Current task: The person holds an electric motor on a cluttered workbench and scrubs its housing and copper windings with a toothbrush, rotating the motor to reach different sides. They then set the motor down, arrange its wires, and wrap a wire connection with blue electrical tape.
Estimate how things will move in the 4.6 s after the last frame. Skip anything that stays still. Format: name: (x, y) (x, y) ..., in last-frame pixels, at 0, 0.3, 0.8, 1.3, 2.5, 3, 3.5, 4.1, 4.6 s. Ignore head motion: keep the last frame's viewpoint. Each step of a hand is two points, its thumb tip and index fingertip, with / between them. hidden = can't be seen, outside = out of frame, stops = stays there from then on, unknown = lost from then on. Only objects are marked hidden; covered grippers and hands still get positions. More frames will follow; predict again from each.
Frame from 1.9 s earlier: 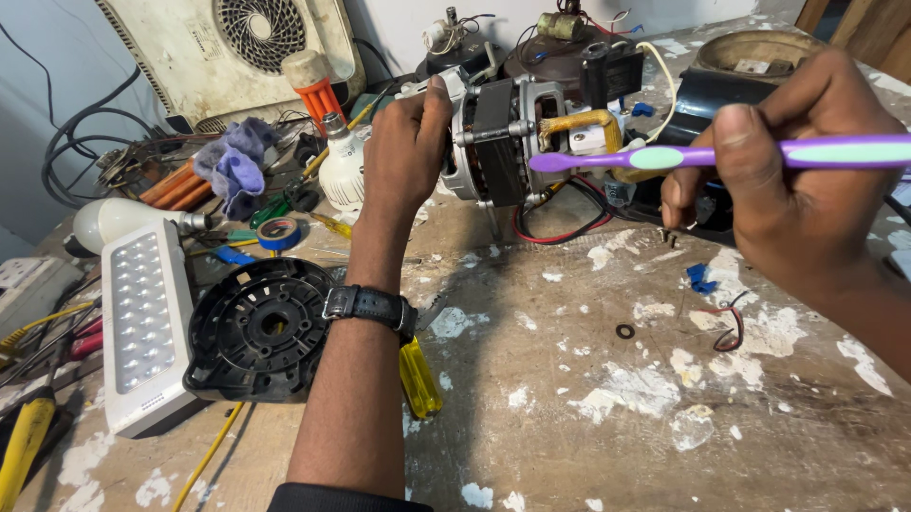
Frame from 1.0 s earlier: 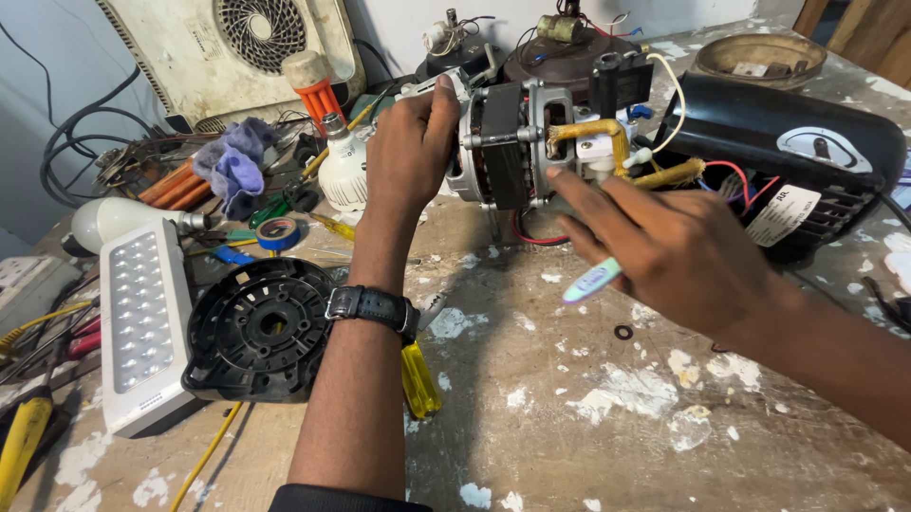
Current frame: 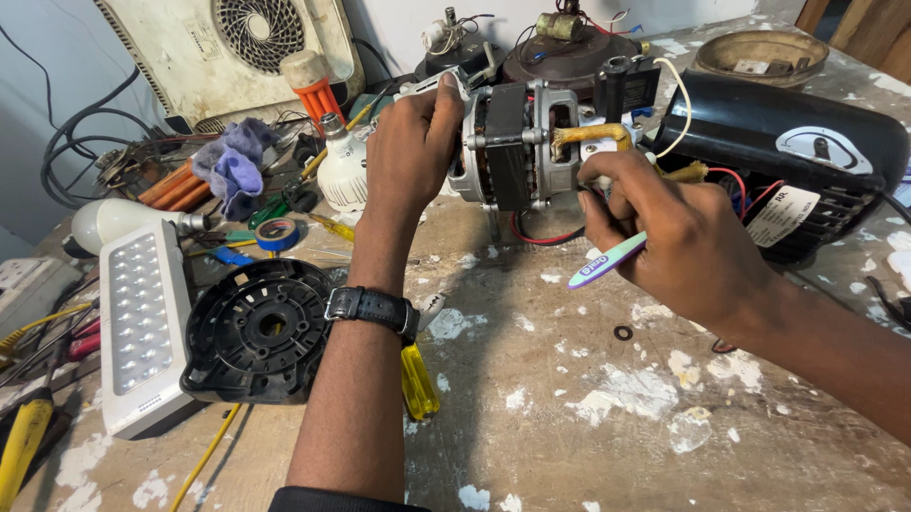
purple and mint toothbrush: (626, 249) (615, 251) (622, 237) (618, 245) (650, 184) (675, 170) (667, 183) (675, 187) (682, 185)
electric fan motor: (510, 144) (511, 144) (518, 145) (517, 145) (538, 139) (547, 132) (530, 142) (543, 142) (543, 142)
left hand: (449, 77)/(453, 131) (453, 77)/(451, 131) (460, 76)/(457, 131) (459, 76)/(458, 129) (429, 167)/(443, 156) (432, 129)/(454, 121) (432, 177)/(434, 169) (447, 177)/(440, 166) (460, 177)/(455, 165)
right hand: (588, 205)/(587, 171) (582, 215)/(570, 155) (586, 207)/(584, 168) (588, 213)/(573, 176) (631, 156)/(570, 94) (632, 156)/(586, 85) (635, 150)/(566, 110) (651, 155)/(579, 108) (632, 177)/(581, 110)

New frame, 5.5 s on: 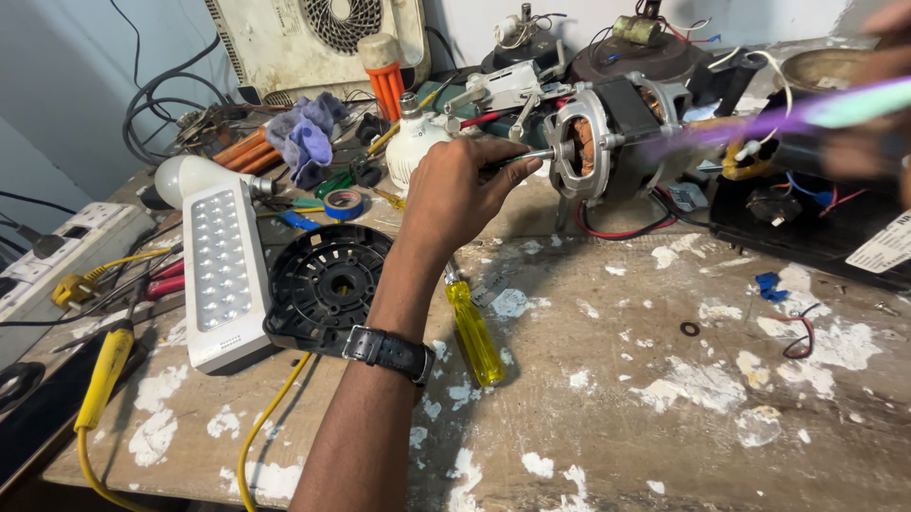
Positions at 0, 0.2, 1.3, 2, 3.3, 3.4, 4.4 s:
purple and mint toothbrush: (797, 117) (707, 200) (597, 234) (615, 246) (662, 240) (643, 243) (638, 257)
right hand: (738, 111)/(747, 60) (683, 210)/(669, 180) (593, 255)/(590, 228) (605, 265)/(602, 243) (628, 261)/(629, 225) (617, 269)/(624, 231) (615, 284)/(620, 250)

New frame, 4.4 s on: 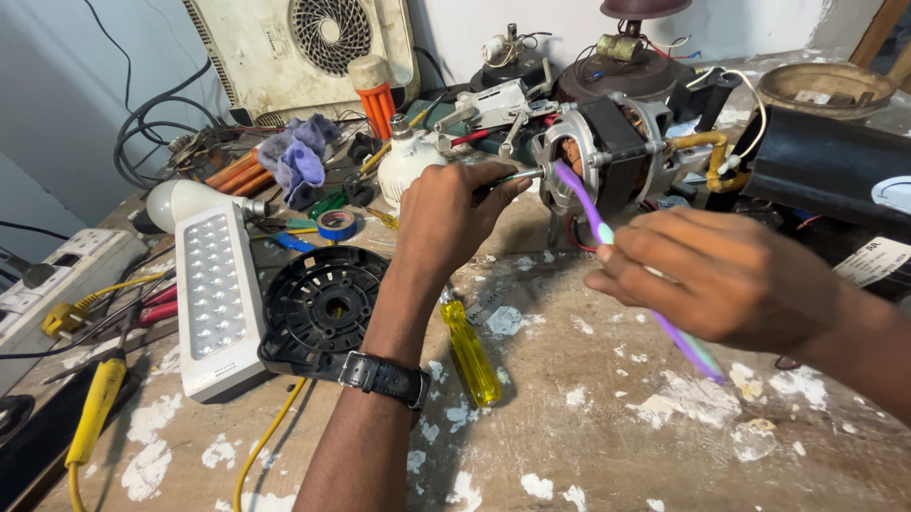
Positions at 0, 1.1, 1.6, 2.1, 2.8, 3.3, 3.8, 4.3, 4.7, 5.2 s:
purple and mint toothbrush: (631, 270) (618, 249) (617, 245) (633, 255) (609, 257) (612, 256) (615, 272) (622, 254) (628, 267) (612, 259)
electric fan motor: (612, 149) (633, 154) (635, 152) (622, 144) (626, 151) (630, 151) (631, 147) (616, 143) stops
left hand: (526, 184)/(515, 171) (543, 188)/(536, 173) (552, 186)/(540, 171) (540, 181)/(529, 171) (531, 176)/(518, 196) (537, 174)/(528, 186) (541, 171)/(526, 183) (528, 169)/(517, 184) stops
right hand: (609, 297)/(613, 264) (616, 275)/(608, 238) (623, 278)/(608, 240) (636, 287)/(618, 246) (605, 282)/(600, 253) (612, 283)/(601, 253) (632, 305)/(606, 266) (612, 277)/(605, 247) (617, 298)/(605, 260) (596, 284)/(593, 254)

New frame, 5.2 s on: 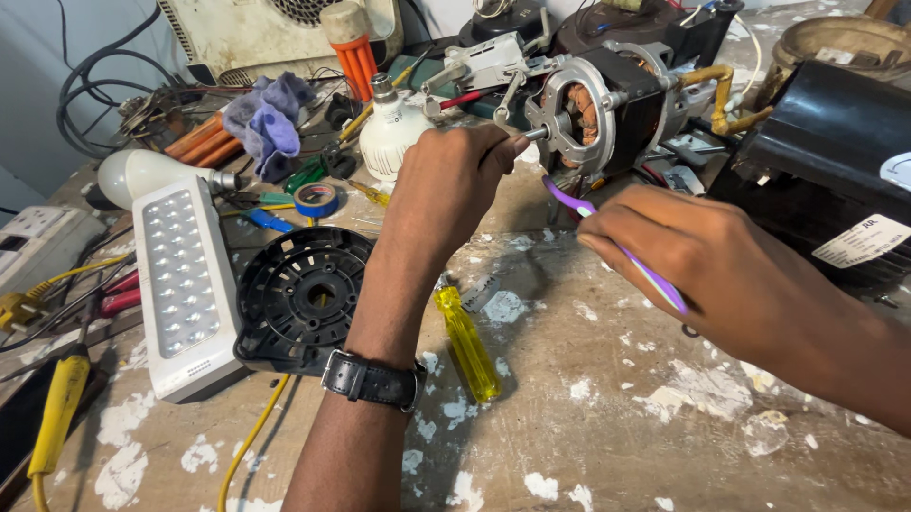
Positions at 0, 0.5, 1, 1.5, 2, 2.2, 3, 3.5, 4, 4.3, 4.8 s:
purple and mint toothbrush: (615, 239) (604, 242) (630, 217) (661, 205) (667, 210) (678, 194) (616, 253) (604, 269) (582, 274) (580, 271) (580, 267)
electric fan motor: (618, 108) (617, 110) (612, 111) (609, 105) (600, 105) (592, 106) stops
left hand: (521, 139)/(506, 155) (520, 140)/(505, 155) (517, 142)/(503, 159) (511, 141)/(496, 159) (503, 142)/(490, 153) (500, 143)/(485, 155) (500, 143)/(487, 154) (500, 143)/(482, 159) (499, 143)/(480, 161) stops
right hand: (598, 266)/(594, 233) (597, 275)/(589, 239) (611, 244)/(600, 219) (644, 232)/(625, 209) (655, 235)/(640, 216) (664, 206)/(642, 176) (621, 275)/(594, 247) (621, 278)/(593, 249) (624, 268)/(580, 255) (620, 268)/(575, 252) (609, 271)/(574, 260)

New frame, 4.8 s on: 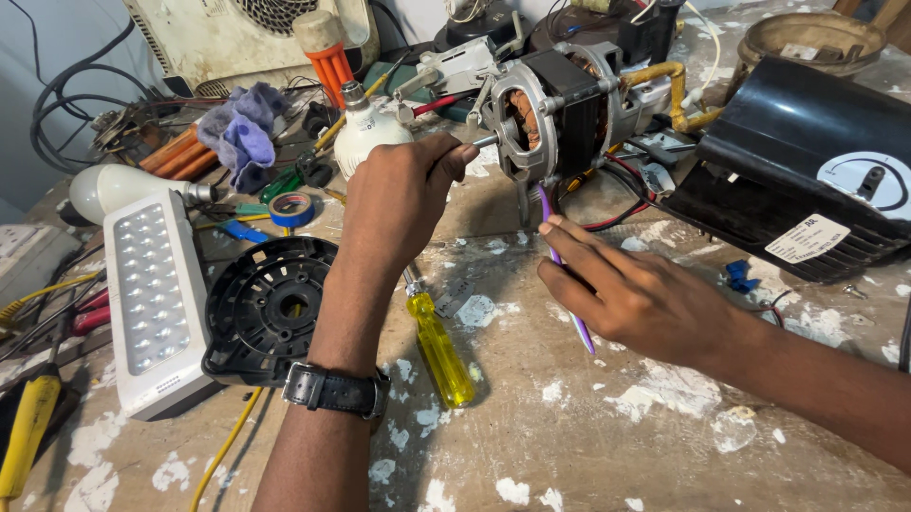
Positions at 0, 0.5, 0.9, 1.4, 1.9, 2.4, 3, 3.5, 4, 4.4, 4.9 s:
purple and mint toothbrush: (561, 267) (559, 299) (593, 208) (588, 221) (638, 218) (721, 94) (722, 117) (723, 87) (721, 85) (755, 58) (832, 139)
electric fan motor: (564, 111) (559, 108) (561, 106) (565, 106) (566, 107) (578, 123) (581, 157) (578, 138) (594, 114) (614, 88) (627, 86)
black plastic fan base housing with dial and cord: (787, 166) (787, 166) (787, 166) (787, 166) (787, 166) (787, 166) (787, 166) (787, 166) (787, 166) (787, 166) (834, 186)
left hand: (471, 149)/(452, 168) (467, 150)/(453, 165) (461, 151)/(447, 166) (458, 157)/(442, 171) (457, 161)/(441, 175) (455, 184)/(441, 197) (448, 206)/(430, 215) (490, 219)/(470, 83) (561, 212)/(486, 67) (556, 195)/(511, 77) (572, 175)/(509, 79)
right hand: (590, 271)/(555, 261) (575, 295)/(553, 281) (591, 227)/(578, 212) (579, 209)/(575, 201) (609, 217)/(614, 209) (737, 103)/(720, 61) (702, 153)/(660, 90) (688, 131)/(654, 67) (683, 123)/(651, 78) (680, 116)/(689, 29) (764, 250)/(831, 122)

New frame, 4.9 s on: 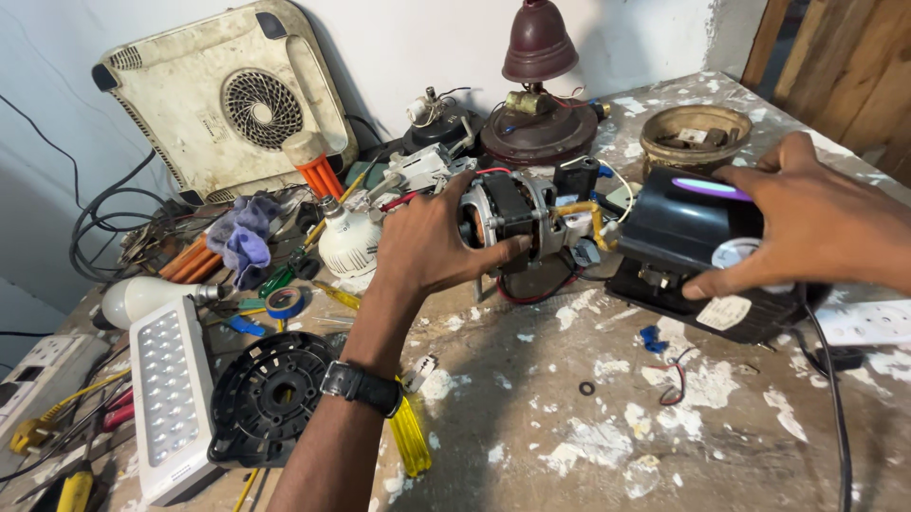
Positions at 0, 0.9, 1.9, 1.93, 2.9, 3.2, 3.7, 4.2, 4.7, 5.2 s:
purple and mint toothbrush: (747, 195) (775, 142) (734, 194) (739, 194) (804, 286) (790, 262) (762, 264) (782, 294) (744, 215) (758, 285)
electric fan motor: (508, 218) (506, 240) (472, 283) (472, 284) (482, 292) stops
black plastic fan base housing with dial and cord: (719, 253) (714, 230) (662, 275) (663, 275) (612, 273) (616, 276) (595, 253) (591, 259) (580, 239) (586, 237)
left hand: (520, 250)/(464, 172) (491, 216)/(447, 254) (448, 264)/(433, 307) (449, 264)/(431, 307) (483, 259)/(474, 228) (677, 299)/(624, 258) (613, 242)/(614, 239) (600, 234)/(596, 215) (588, 206)/(571, 194) (595, 207)/(578, 197)
right hand: (706, 296)/(749, 178) (702, 220)/(711, 167) (688, 239)/(648, 194) (683, 240)/(653, 195) (766, 286)/(757, 252) (739, 255)/(725, 231) (707, 266)/(738, 249) (735, 275)/(721, 261) (693, 213)/(702, 212) (735, 272)/(733, 254)

